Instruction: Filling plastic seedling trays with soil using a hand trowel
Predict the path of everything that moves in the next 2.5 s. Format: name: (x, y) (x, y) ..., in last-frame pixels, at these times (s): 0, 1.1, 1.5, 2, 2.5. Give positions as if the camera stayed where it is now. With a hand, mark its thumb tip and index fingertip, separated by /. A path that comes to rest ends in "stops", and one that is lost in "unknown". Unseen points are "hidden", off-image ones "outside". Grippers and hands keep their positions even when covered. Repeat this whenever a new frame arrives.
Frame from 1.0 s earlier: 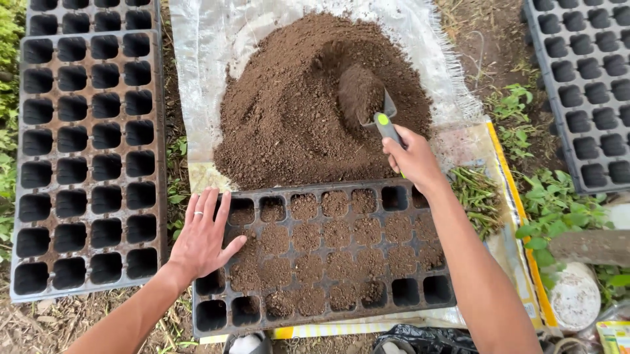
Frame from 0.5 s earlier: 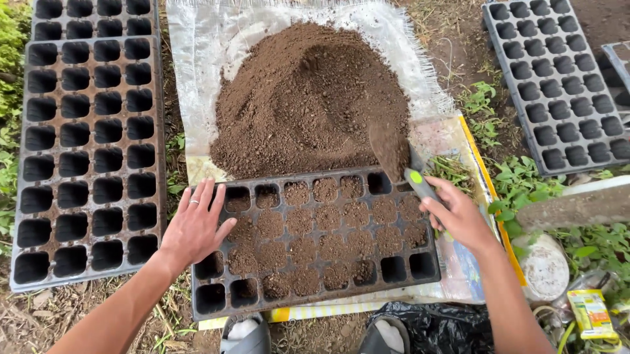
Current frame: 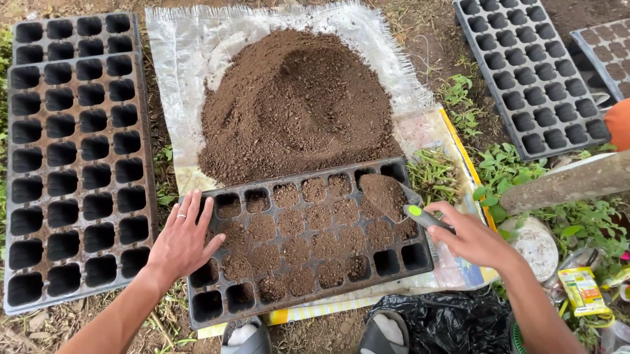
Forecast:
hand trowel with gray and green handle: (406, 207) (434, 212) (428, 190) (450, 196) (418, 207)
right hand: (435, 232)/(428, 212) (463, 232)/(453, 218) (457, 203)/(451, 201) (482, 229)/(474, 207) (432, 240)/(438, 219)

